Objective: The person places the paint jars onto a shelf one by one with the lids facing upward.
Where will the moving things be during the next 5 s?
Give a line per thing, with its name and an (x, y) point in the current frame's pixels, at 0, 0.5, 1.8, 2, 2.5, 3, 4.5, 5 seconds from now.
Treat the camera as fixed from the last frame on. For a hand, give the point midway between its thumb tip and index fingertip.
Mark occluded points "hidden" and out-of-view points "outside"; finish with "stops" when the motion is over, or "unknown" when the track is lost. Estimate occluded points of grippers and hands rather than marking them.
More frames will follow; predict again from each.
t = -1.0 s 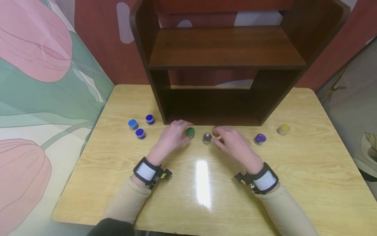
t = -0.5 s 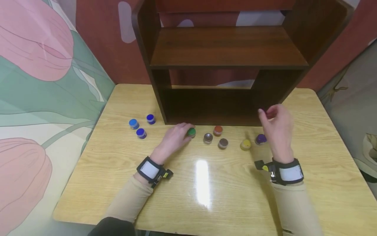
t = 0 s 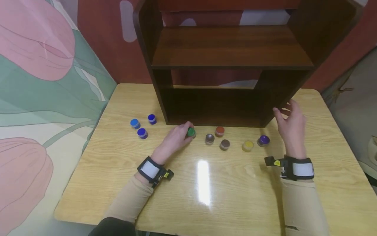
green-lidded paint jar: (191, 132) (191, 133) (197, 138) stops
left hand: (195, 133) (196, 133) (201, 139) stops

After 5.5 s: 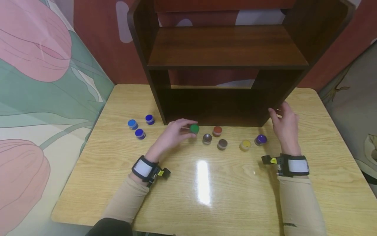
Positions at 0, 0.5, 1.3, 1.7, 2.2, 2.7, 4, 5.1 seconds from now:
green-lidded paint jar: (194, 130) (192, 125) (191, 123) (192, 121) (190, 117) (188, 115) (178, 102) (172, 93)
left hand: (198, 130) (196, 124) (194, 122) (194, 121) (193, 116) (190, 114) (181, 100) (175, 91)

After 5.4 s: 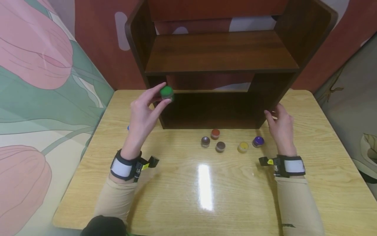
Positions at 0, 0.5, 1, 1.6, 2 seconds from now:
green-lidded paint jar: (167, 94) (164, 90) (160, 85) (159, 83) (158, 81)
left hand: (170, 92) (166, 88) (163, 83) (161, 81) (160, 79)

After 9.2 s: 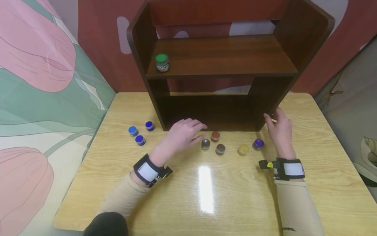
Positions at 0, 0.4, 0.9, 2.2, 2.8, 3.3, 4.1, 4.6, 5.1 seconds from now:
left hand: (207, 132) (208, 139) (209, 143) (209, 144) stops

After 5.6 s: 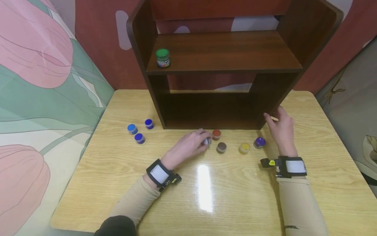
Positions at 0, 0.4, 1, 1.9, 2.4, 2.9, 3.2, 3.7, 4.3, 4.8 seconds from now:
left hand: (212, 141) (209, 141) (207, 140) (207, 140) (206, 140) (207, 142) stops

